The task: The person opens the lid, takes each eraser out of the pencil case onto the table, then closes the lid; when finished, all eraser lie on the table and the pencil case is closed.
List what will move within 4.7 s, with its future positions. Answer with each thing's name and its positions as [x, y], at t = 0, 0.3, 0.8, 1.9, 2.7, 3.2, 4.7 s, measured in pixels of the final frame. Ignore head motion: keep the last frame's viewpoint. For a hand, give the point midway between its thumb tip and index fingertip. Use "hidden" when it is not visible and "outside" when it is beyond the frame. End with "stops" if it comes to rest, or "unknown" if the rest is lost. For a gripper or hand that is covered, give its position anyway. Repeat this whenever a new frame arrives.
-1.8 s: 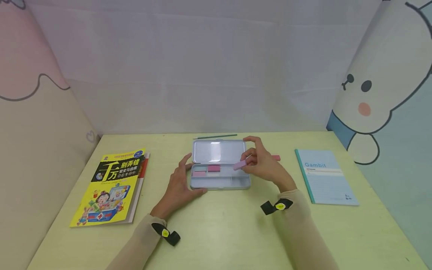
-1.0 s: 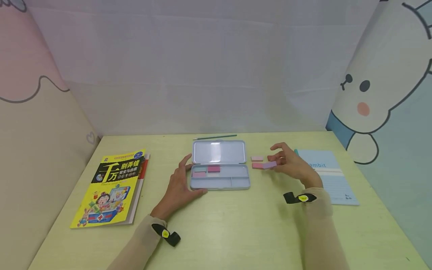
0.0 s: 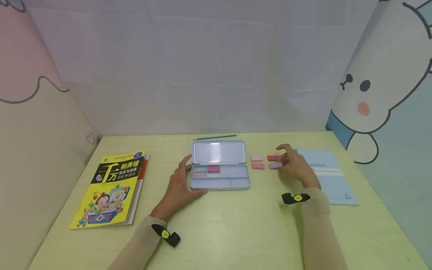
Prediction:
right hand: [277, 158] [277, 158] [273, 154] [238, 162] [222, 171] [219, 170] [219, 163]

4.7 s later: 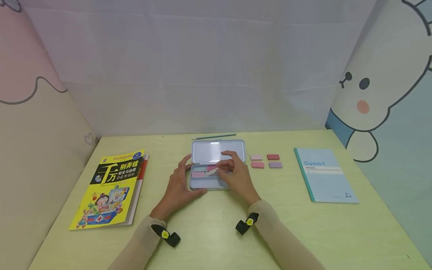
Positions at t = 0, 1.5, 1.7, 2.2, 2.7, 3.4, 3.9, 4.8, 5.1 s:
white eraser: [213, 172] [256, 170] [258, 171] stops
right hand: [218, 162] [259, 158] [261, 160] [262, 161] [261, 165] [262, 160] [255, 152] [232, 158] [227, 161]

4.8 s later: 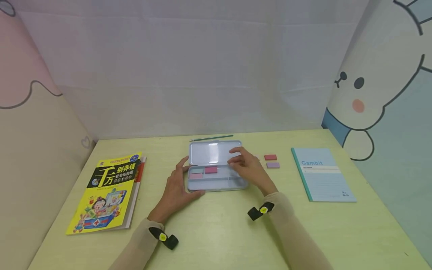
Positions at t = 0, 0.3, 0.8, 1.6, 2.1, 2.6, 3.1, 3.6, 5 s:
dark pink eraser: [211, 170] [211, 170] [211, 170] [208, 169] [208, 168] [207, 169] [208, 168] [214, 168] [245, 169]
right hand: [230, 159] [225, 162] [218, 164] [213, 162] [211, 164] [206, 165] [206, 165] [214, 165] [247, 170]

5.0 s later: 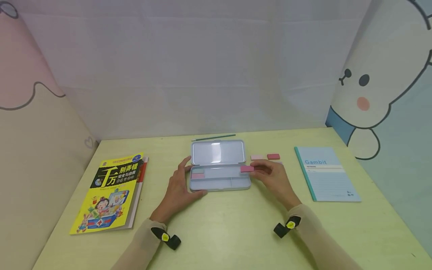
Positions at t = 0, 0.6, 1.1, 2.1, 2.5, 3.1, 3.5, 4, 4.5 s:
dark pink eraser: [247, 169] [265, 170] [276, 170] [278, 172] stops
right hand: [250, 169] [268, 169] [278, 169] [283, 170] [284, 170] [285, 169] [279, 163] [258, 158] [244, 159]

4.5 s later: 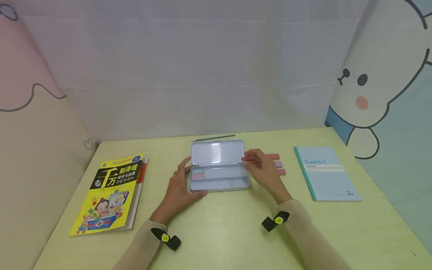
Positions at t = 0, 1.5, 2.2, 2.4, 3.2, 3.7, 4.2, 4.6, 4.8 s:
right hand: [244, 159] [214, 162] [203, 167] [203, 167] [200, 168] [195, 167] [195, 169] [199, 168] [206, 168]

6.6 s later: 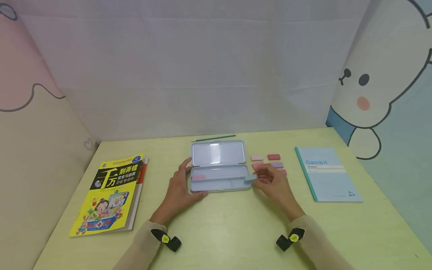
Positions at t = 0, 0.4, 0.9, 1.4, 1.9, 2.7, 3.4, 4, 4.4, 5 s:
light blue eraser: [250, 178] [257, 177] [262, 178] stops
right hand: [253, 176] [260, 176] [266, 177] [267, 177] [268, 173] [250, 166] [225, 169] [210, 171] [203, 172] [197, 175]

